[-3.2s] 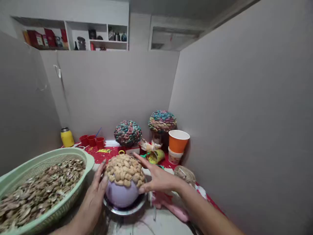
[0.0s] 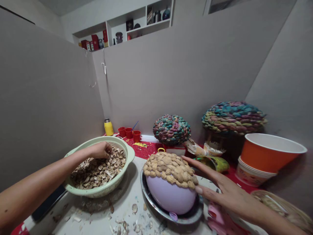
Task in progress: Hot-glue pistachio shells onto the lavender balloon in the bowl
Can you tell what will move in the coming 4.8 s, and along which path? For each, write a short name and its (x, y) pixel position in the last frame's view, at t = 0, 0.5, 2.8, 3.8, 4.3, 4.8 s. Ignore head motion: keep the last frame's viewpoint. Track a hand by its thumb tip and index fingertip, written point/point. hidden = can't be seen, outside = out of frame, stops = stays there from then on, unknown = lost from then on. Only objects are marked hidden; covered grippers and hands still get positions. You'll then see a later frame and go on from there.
left hand: (114, 155)/(114, 153) (113, 155)/(112, 153) (110, 163)/(114, 161) (116, 154)/(114, 154) (115, 153)/(113, 153) (116, 145)/(113, 149)

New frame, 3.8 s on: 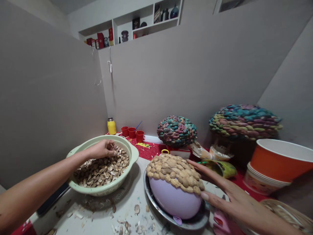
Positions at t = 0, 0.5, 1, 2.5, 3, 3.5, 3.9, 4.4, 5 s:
pistachio shell: hidden hidden (114, 145) (195, 208) (194, 204) (195, 204) (193, 206) (191, 204) (190, 204)
left hand: (119, 154)/(117, 153) (118, 152)/(116, 152) (120, 145)/(116, 148) (201, 207)/(183, 203) (200, 212)/(185, 200) (201, 215)/(192, 208) (196, 213)/(186, 206) (196, 211)/(183, 208) (184, 207)/(186, 213)

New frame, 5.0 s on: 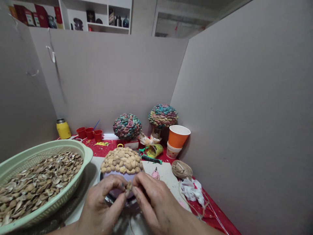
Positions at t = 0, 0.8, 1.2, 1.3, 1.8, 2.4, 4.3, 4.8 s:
pistachio shell: (129, 187) (129, 185) (130, 187) (129, 186) (126, 180) (129, 179) (144, 224) (138, 212)
left hand: (125, 192)/(125, 196) (133, 188)/(121, 187) (131, 190)/(121, 186) (131, 189)/(120, 186) (127, 184)/(122, 183) (128, 180)/(121, 176) outside/(132, 223) (139, 220)/(130, 209)
right hand: (137, 189)/(134, 196) (135, 189)/(133, 196) (132, 189)/(134, 195) (132, 187)/(133, 193) (135, 191)/(130, 199) (140, 202)/(136, 209) unknown

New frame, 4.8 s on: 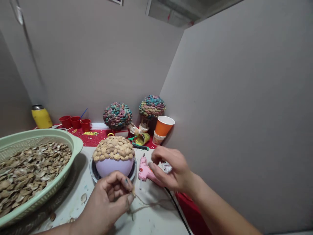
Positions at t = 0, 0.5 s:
right hand: (150, 168)/(152, 166) (156, 181)/(149, 174)

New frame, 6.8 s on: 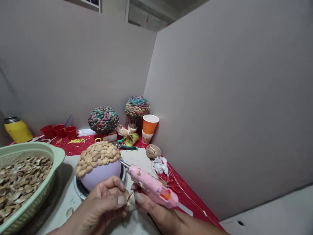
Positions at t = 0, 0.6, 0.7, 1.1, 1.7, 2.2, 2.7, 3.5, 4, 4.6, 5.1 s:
pink hot glue gun: hidden (148, 192) (148, 192) (155, 193) (149, 203) (147, 204) (148, 202) stops
pistachio shell: (129, 198) (130, 207) (130, 205) (127, 206) (111, 174) (111, 175) (112, 175) (112, 176) (111, 175) (111, 173) (110, 172)
left hand: (128, 195)/(123, 190) (129, 203)/(127, 193) (128, 205)/(127, 194) (125, 210)/(120, 199) (110, 178)/(101, 173) (110, 179)/(102, 174) (111, 179)/(102, 174) (112, 181)/(104, 176) (112, 176)/(103, 172) (110, 175)/(102, 170) (109, 174)/(100, 168)

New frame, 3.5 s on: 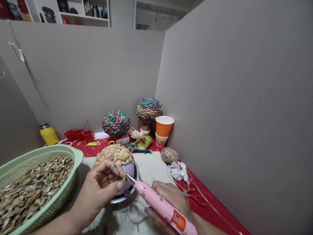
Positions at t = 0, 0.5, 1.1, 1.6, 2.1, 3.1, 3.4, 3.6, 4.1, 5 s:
pink hot glue gun: (162, 206) (162, 206) (161, 207) (161, 207) (161, 209) (160, 210) (160, 210) (159, 210) (160, 206) (148, 176)
pistachio shell: (125, 178) (124, 177) (123, 175) (122, 174) (122, 172) (123, 173) (122, 174) (122, 172) (122, 174) (69, 162)
left hand: (124, 183)/(117, 177) (124, 178)/(116, 173) (123, 177)/(115, 171) (121, 175)/(113, 169) (121, 174)/(113, 169) (122, 177)/(114, 173) (121, 177)/(113, 172) (120, 176)/(112, 171) (120, 176)/(112, 170) (69, 167)/(55, 167)
right hand: (146, 202)/(155, 209) (147, 204)/(154, 208) (148, 204)/(156, 210) (147, 204)/(156, 210) (149, 209)/(157, 215) (143, 206)/(157, 215) (145, 207)/(157, 215) (140, 209)/(155, 214) (146, 200)/(155, 210) (152, 177)/(153, 172)

